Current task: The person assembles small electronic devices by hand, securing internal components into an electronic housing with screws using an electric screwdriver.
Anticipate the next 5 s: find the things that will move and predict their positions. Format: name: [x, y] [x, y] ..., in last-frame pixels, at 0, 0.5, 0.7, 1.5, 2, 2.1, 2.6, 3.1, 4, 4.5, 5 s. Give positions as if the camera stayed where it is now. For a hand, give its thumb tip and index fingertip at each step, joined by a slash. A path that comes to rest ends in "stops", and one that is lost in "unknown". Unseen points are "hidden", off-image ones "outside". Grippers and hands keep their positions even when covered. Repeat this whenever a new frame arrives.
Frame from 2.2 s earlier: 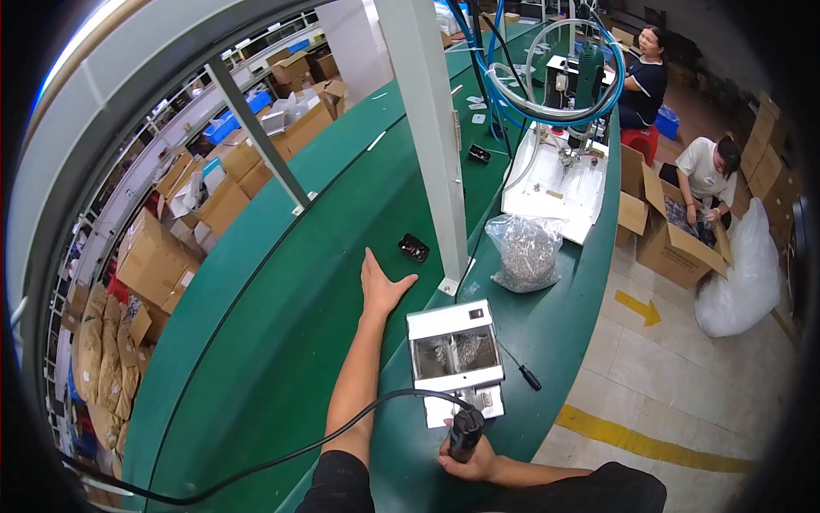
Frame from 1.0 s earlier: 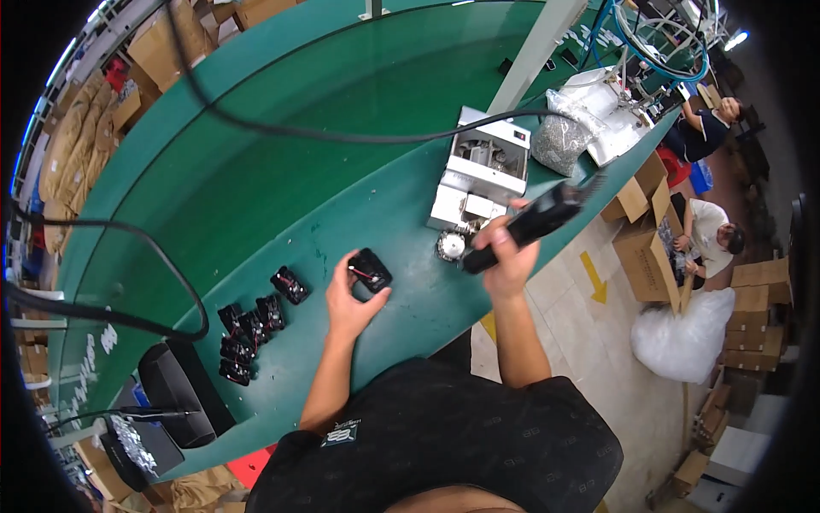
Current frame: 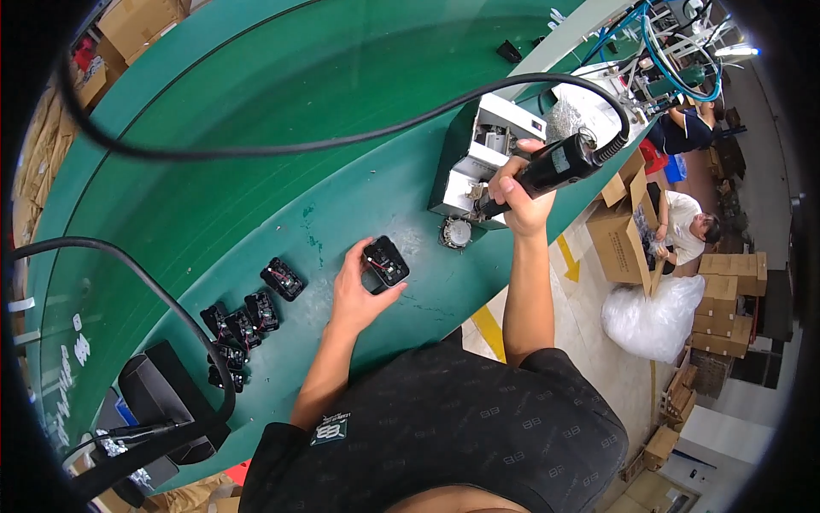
black electric screwdriver: [543, 173] [538, 162] [536, 161] [474, 241] [462, 230] [461, 225] [410, 247] [529, 232] [542, 163] [546, 184] [494, 209]
black electronic housing: [386, 262] [386, 261] [389, 263] [396, 265] [396, 266] [395, 265] [370, 287] [390, 264] [387, 261] [412, 284] [427, 299]
left hand: [401, 286]/[368, 241] [401, 286]/[369, 238] [404, 287]/[373, 239] [412, 293]/[383, 237] [411, 293]/[381, 238] [412, 293]/[382, 237] [393, 297]/[373, 256] [404, 285]/[379, 240] [403, 285]/[370, 236] [418, 311]/[405, 253] [429, 327]/[429, 271]
right hand: [504, 179]/[521, 143] [501, 160]/[523, 133] [499, 163]/[519, 132] [412, 252]/[440, 199] [403, 245]/[429, 194] [403, 243]/[427, 195] [367, 268]/[382, 241] [465, 237]/[505, 173] [503, 160]/[525, 132] [520, 175]/[538, 142] [471, 204]/[488, 164]

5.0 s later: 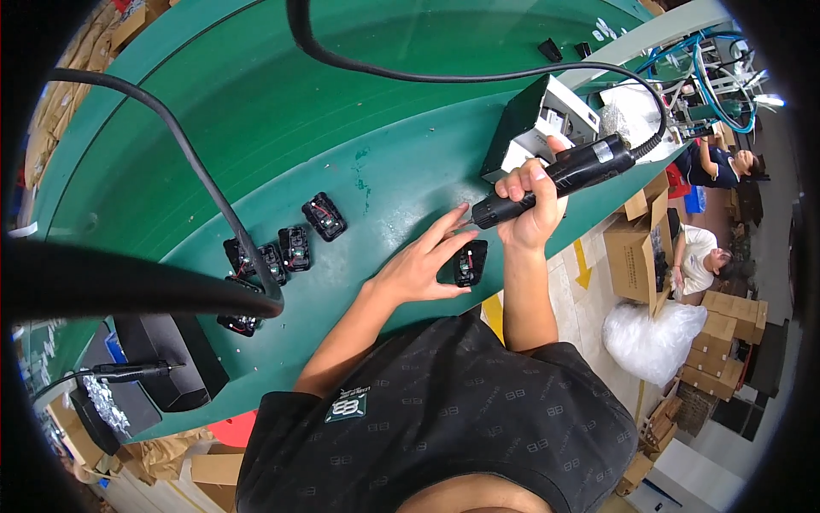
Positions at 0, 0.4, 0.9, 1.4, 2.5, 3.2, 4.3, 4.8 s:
black electric screwdriver: [555, 180] [555, 178] [550, 180] hidden [585, 215] [550, 215] [575, 215] [560, 215]
black electronic housing: [470, 263] [470, 263] [470, 263] [470, 263] [452, 235] [449, 230] [402, 195] [333, 205]
left hand: [464, 291]/[476, 232] [462, 288]/[473, 231] [461, 286]/[473, 231] [460, 286]/[473, 231] [459, 267]/[449, 205] [458, 261]/[441, 198] [407, 221]/[399, 166] [342, 228]/[329, 177]

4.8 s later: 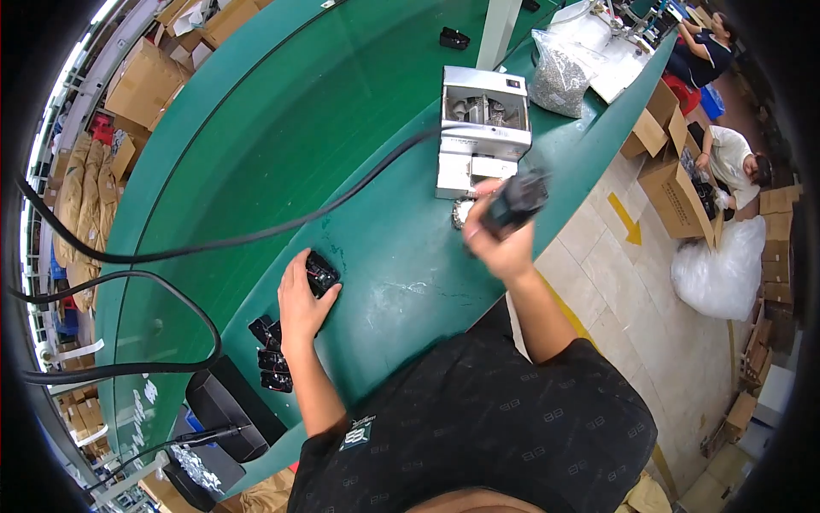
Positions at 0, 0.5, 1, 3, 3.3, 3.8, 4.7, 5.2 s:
black electric screwdriver: [509, 208] [549, 152] [534, 145] [547, 147] [552, 175] [559, 189] [566, 217] [538, 218]
left hand: [335, 288]/[307, 251] [351, 296]/[306, 252] [383, 297]/[365, 260] [409, 288]/[397, 262] [457, 258]/[442, 224] [466, 265]/[459, 259] [455, 264]/[452, 258] [392, 183]/[385, 163]
right hand: [467, 228]/[479, 191] [509, 143]/[538, 107] [494, 146]/[519, 115] [524, 137]/[537, 113] [549, 162]/[547, 134] [568, 178]/[559, 147] [583, 224]/[574, 177] [506, 228]/[520, 197]

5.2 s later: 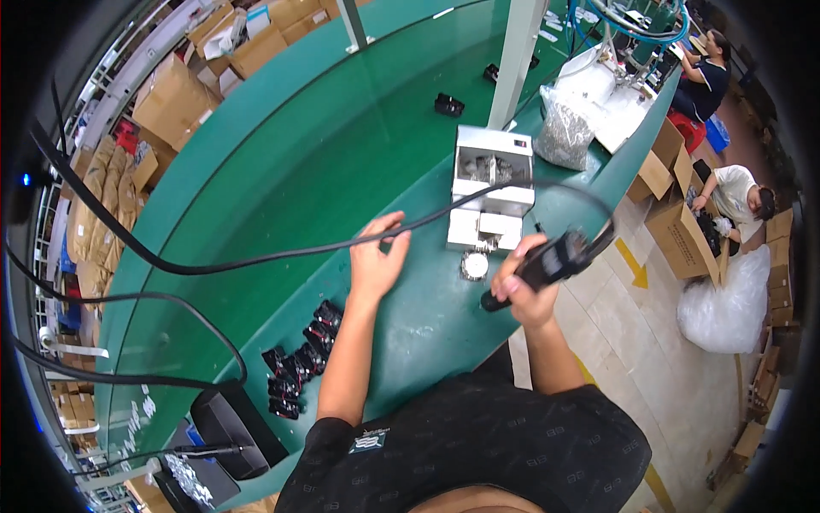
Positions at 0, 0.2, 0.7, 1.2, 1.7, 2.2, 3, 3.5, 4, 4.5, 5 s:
black electric screwdriver: [536, 271] [521, 289] [546, 311] [555, 275] [586, 271] [552, 297] [546, 305] [561, 225] [541, 214] [509, 176] [499, 246]
black electronic housing: [448, 105] [448, 105] [441, 112] [382, 134] [447, 296] [448, 301] [451, 306] [425, 307] [421, 302] stops
left hand: [404, 233]/[399, 214] [418, 166]/[402, 146] [454, 126]/[422, 108] [395, 154]/[361, 118] [458, 315]/[445, 264] [462, 321]/[444, 268] [468, 322]/[448, 268] [450, 332]/[420, 284] stops
right hand: [506, 280]/[520, 251] [482, 297]/[498, 270] [505, 315]/[523, 290] [526, 284]/[537, 257] [599, 266]/[607, 208] [524, 308]/[541, 251] [496, 318]/[525, 286] [538, 213]/[564, 175] [515, 204]/[536, 178] [477, 187]/[483, 160] [483, 250]/[486, 202]

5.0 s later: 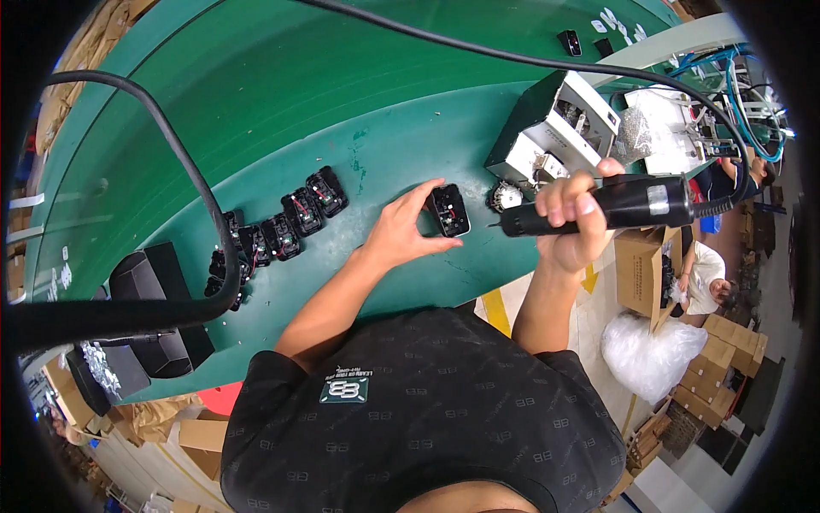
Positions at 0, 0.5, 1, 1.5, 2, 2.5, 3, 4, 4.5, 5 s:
black electric screwdriver: [600, 206] [556, 198] [549, 197] [544, 202] [622, 208] [609, 182] [606, 148] [589, 273] [577, 281] [611, 271]
black electronic housing: [449, 213] [448, 212] [448, 213] [446, 214] [412, 180] [407, 176] [384, 182] hidden hidden [376, 180]
black electronic housing: [570, 42] [570, 42] [570, 42] [570, 42] [570, 42] [570, 42] [570, 42] [570, 42] [545, 42] [530, 54]
right hand: [586, 201]/[604, 160] [525, 191]/[546, 157] [513, 192]/[534, 170] [514, 201]/[533, 171] [612, 181]/[639, 172] [581, 161]/[608, 145] [577, 136]/[590, 114] [556, 282]/[569, 252] [553, 281]/[562, 261] [598, 273]/[601, 244]

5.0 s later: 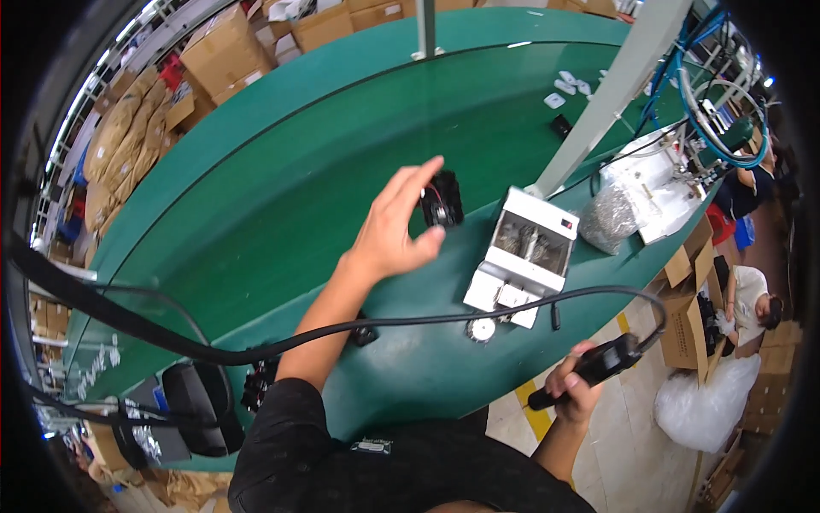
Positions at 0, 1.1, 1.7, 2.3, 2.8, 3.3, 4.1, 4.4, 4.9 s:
black electric screwdriver: [588, 369] [531, 410] [527, 408] [522, 383] [572, 330] [573, 305] [555, 257] [560, 281] [497, 357]
black electronic housing: [441, 200] [432, 376] [434, 378] [437, 382] [430, 370] [426, 363] [424, 363] [421, 362] [417, 358]
left hand: [437, 232]/[437, 161] [440, 387]/[439, 335] [443, 389]/[442, 336] [445, 391]/[447, 341] [432, 389]/[438, 337] [439, 389]/[432, 328] [443, 392]/[434, 334] [445, 385]/[427, 328] [443, 379]/[423, 330]
right hand: [569, 376]/[578, 344] [496, 410]/[537, 345] [495, 408]/[527, 350] [460, 389]/[493, 362] [546, 315]/[585, 268] [550, 289]/[584, 254] [526, 250]/[541, 224] [538, 274]/[554, 238] [478, 354]/[494, 313]

